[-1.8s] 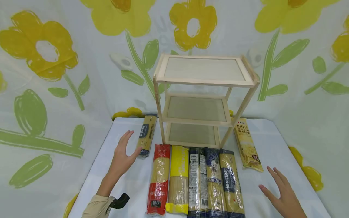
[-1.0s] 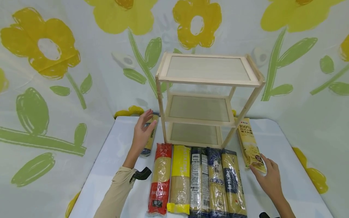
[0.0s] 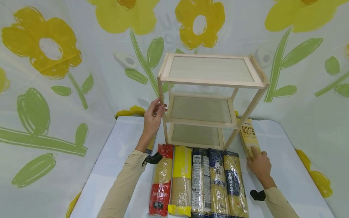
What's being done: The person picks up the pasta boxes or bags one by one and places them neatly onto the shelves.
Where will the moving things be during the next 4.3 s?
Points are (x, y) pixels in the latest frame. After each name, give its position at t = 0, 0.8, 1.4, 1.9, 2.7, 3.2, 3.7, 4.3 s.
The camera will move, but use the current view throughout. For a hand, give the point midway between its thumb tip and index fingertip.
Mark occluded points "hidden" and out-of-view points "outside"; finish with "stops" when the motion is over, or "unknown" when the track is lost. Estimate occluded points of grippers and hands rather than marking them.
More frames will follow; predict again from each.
pale yellow 100% pasta bag: (250, 144) (255, 143) (267, 139) (278, 127) (297, 89) (292, 68) (265, 58) (243, 63)
right hand: (251, 153) (262, 151) (277, 148) (292, 135) (319, 96) (321, 68) (294, 60) (253, 72)

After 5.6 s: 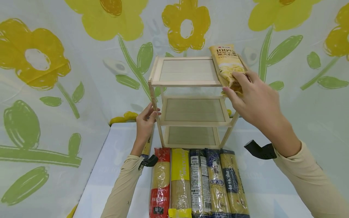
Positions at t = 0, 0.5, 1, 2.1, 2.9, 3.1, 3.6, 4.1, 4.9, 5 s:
La Sicilia spaghetti bag with navy label: (233, 183) (233, 183) (233, 183) (233, 183) (231, 182) (231, 182) (231, 182) (231, 182) (250, 176) (252, 175)
right hand: (228, 81) (239, 95) (247, 118) (239, 161) (227, 187) (228, 190) (228, 191) (231, 190) (248, 180) (250, 177)

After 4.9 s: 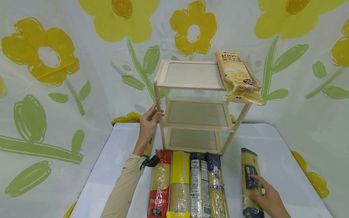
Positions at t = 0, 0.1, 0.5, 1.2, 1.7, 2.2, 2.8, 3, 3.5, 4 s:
La Sicilia spaghetti bag with navy label: (251, 182) (254, 181) (263, 168) (277, 142) (286, 127) (294, 108) (291, 83) (288, 76) (259, 62) (231, 62)
right hand: (249, 186) (252, 184) (261, 171) (277, 145) (287, 129) (295, 106) (295, 78) (290, 69) (263, 55) (230, 56)

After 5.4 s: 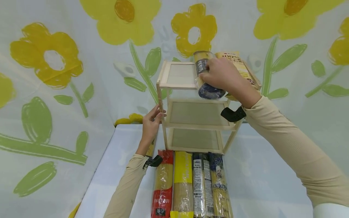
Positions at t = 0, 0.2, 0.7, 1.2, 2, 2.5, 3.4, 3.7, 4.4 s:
right hand: (207, 74) (208, 73) (203, 75) (198, 80) (213, 102) (225, 133) (226, 161) (226, 167) (220, 177)

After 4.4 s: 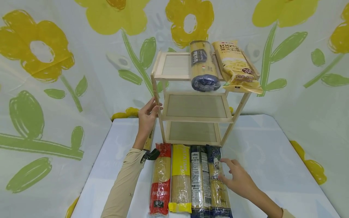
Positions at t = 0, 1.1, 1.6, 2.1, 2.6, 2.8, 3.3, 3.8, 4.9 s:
spaghetti bag with blue ends and chef picture: (217, 179) (218, 179) (219, 180) (220, 179) (219, 177) (217, 177) (215, 173) (206, 165) (175, 114)
right hand: (217, 170) (209, 179) (213, 181) (213, 181) (210, 178) (209, 177) (207, 173) (199, 167) (179, 119)

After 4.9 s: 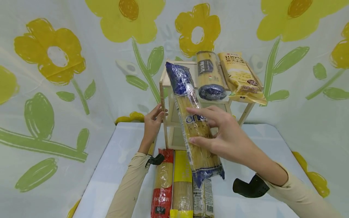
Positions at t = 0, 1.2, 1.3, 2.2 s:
spaghetti bag with blue ends and chef picture: (193, 120) (186, 67) (185, 66) (184, 69)
right hand: (188, 125) (178, 63) (177, 61) (183, 63)

